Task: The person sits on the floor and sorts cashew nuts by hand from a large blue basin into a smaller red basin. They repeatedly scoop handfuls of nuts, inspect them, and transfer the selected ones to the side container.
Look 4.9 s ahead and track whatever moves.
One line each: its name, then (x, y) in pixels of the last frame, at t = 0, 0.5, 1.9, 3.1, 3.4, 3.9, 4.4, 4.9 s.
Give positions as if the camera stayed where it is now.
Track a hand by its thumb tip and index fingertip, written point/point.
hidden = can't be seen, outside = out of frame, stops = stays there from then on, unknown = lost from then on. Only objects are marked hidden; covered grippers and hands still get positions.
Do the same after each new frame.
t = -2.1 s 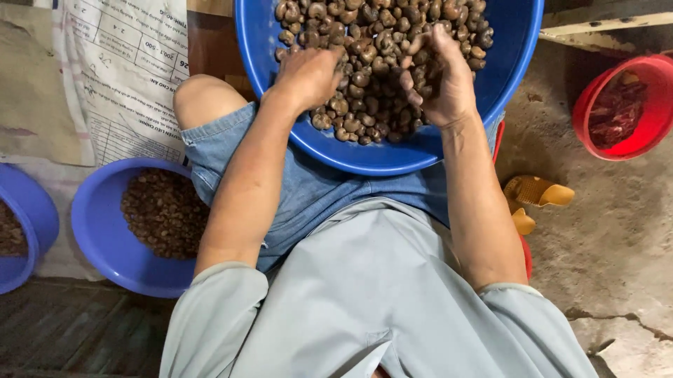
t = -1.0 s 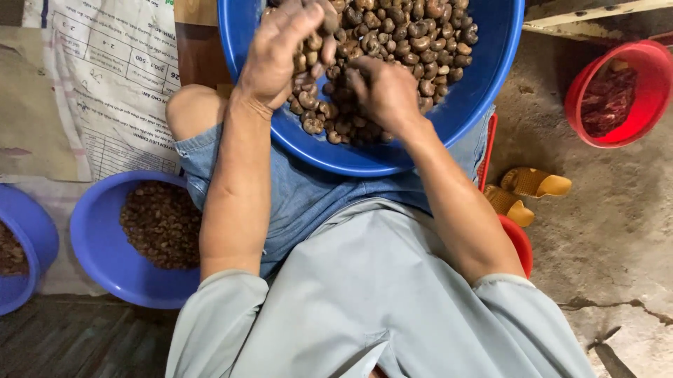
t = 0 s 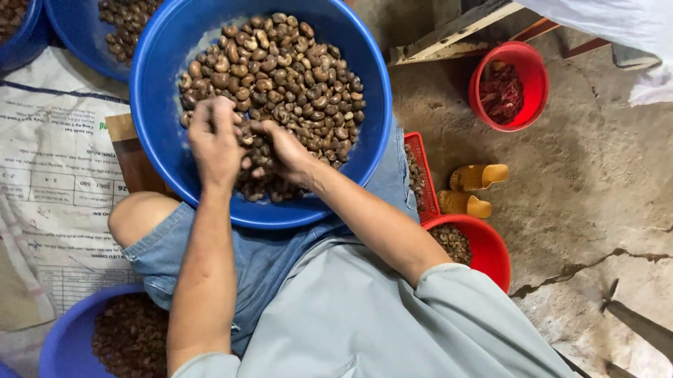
handful of brown cashew nuts: (263, 152) (261, 143) (463, 258) hidden hidden hidden hidden hidden
left hand: (220, 98)/(229, 106) (272, 124)/(271, 122) (224, 114)/(228, 114) (253, 163)/(259, 163) (268, 182)/(251, 177) (251, 167)/(257, 161) (257, 137)/(260, 137) (288, 181)/(271, 179)
right hand: (245, 120)/(241, 136) (269, 115)/(259, 122) (458, 238)/(460, 249) (345, 146)/(338, 138) (331, 150)/(324, 141) (324, 168)/(313, 163) (313, 172)/(321, 170) (324, 174)/(313, 167)

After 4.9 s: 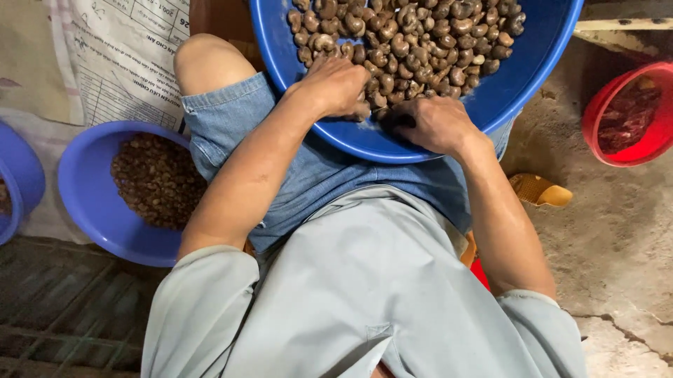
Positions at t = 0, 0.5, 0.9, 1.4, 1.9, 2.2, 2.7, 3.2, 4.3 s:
handful of brown cashew nuts: hidden hidden hidden hidden hidden hidden outside (316, 16) outside
left hand: (361, 117)/(346, 105) (331, 92)/(335, 93) (352, 113)/(355, 114) (333, 37)/(335, 41) (303, 29)/(302, 31) (310, 42)/(311, 34) outside outside/(335, 29) outside
right hand: (405, 130)/(396, 116) (383, 112)/(376, 108) (381, 119)/(393, 121) (394, 95)/(398, 89) (392, 92)/(398, 91) (381, 63)/(371, 42) (357, 60)/(365, 26) (462, 4)/(437, 26) (356, 37)/(370, 7)

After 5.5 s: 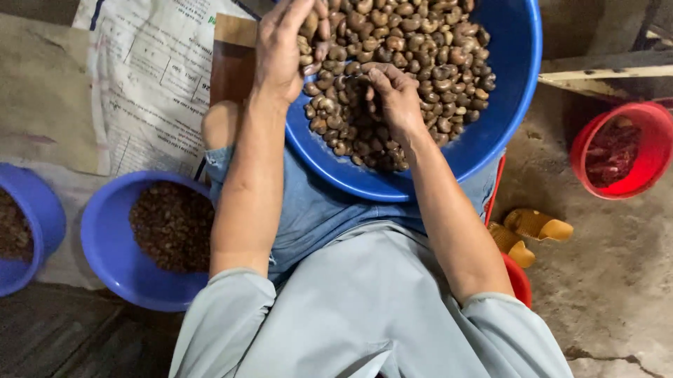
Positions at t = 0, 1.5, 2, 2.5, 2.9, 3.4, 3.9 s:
handful of brown cashew nuts: (308, 44) (315, 61) (315, 61) (357, 88) (369, 90) (380, 96) (528, 212)
left hand: (310, 1)/(325, 18) (332, 56)/(340, 43) (341, 57)/(340, 44) (378, 74)/(378, 60) (385, 85)/(386, 65) (368, 73)/(378, 58) (363, 68)/(368, 60)
right hand: (373, 72)/(364, 70) (400, 57)/(393, 68) (387, 63)/(381, 71) (379, 59)/(354, 68) (390, 51)/(367, 62) (399, 51)/(373, 72) (561, 187)/(526, 193)

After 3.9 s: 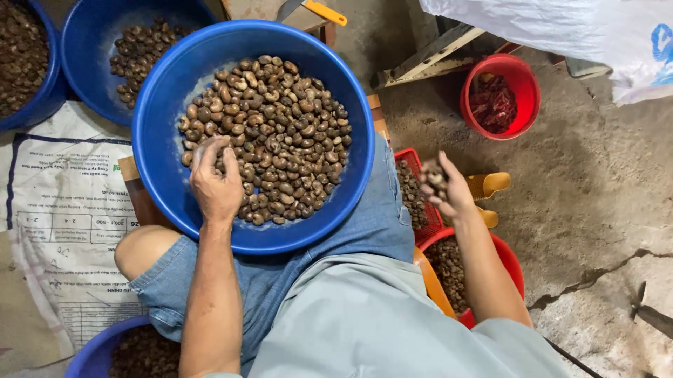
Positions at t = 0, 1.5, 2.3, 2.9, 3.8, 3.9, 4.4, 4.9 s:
left hand: (227, 151)/(228, 143) (257, 173)/(249, 161) (228, 142)/(202, 127) (195, 111)/(200, 111) (205, 133)/(204, 124) (192, 133)/(199, 132) (223, 159)/(226, 149) (193, 126)/(195, 128)
right hand: (442, 149)/(425, 167) (347, 159)/(345, 142) (327, 172)/(325, 156) (329, 172)/(327, 158) (253, 174)/(242, 163) (260, 168)/(237, 160) (258, 167)/(255, 164) (252, 141)/(252, 140)

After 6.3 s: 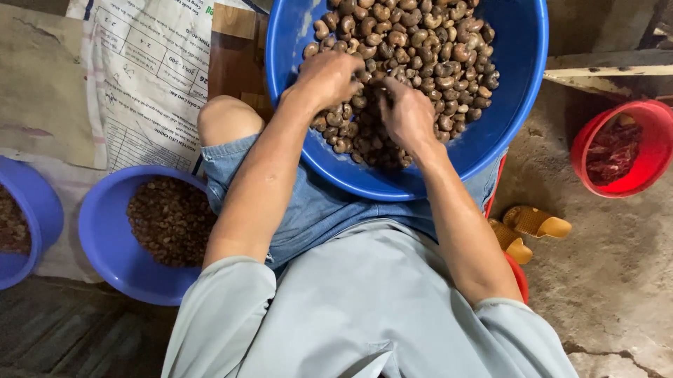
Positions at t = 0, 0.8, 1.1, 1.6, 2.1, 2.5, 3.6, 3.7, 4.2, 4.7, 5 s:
handful of brown cashew nuts: (334, 80) (327, 71) (363, 87) (422, 112) (498, 243) (472, 280) hidden hidden hidden hidden hidden
left hand: (352, 87)/(358, 79) (341, 78)/(337, 71) (378, 54)/(373, 57) (394, 58)/(397, 48) (387, 56)/(390, 55) (370, 54)/(374, 53) (319, 93)/(322, 101) (326, 101)/(330, 102) (353, 93)/(352, 95) (375, 64)/(394, 47) (363, 62)/(371, 56)
right hand: (387, 99)/(379, 84) (347, 89)/(357, 89) (371, 71)/(352, 68) (439, 71)/(415, 85) (505, 221)/(496, 224) (473, 269)/(482, 273) (370, 133)/(359, 102) (371, 138)/(358, 110) (399, 89)/(396, 67) (406, 86)/(404, 77) (465, 75)/(459, 76)

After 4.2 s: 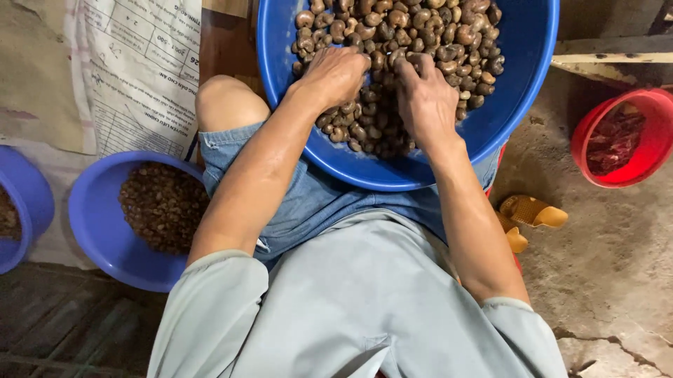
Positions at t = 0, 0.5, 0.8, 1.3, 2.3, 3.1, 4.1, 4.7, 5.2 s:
handful of brown cashew nuts: hidden hidden (459, 98) (446, 108) (469, 103) (423, 123) (414, 116) (415, 124) (469, 107)
handful of brown cashew nuts: hidden hidden hidden hidden hidden (351, 81) (352, 80) (388, 58) (351, 99)
left hand: (352, 84)/(352, 86) (377, 54)/(397, 36) (364, 51)/(372, 44) (362, 65)/(362, 76) (386, 79)/(398, 55) (364, 103)/(376, 83) (351, 87)/(356, 99) (392, 50)/(417, 45) (355, 103)/(382, 96)
right hand: (401, 82)/(400, 59) (409, 78)/(408, 69) (473, 71)/(466, 71) (431, 93)/(433, 78) (484, 84)/(464, 82) (407, 116)/(408, 92) (395, 107)/(406, 100) (397, 128)/(399, 106) (478, 77)/(468, 84)

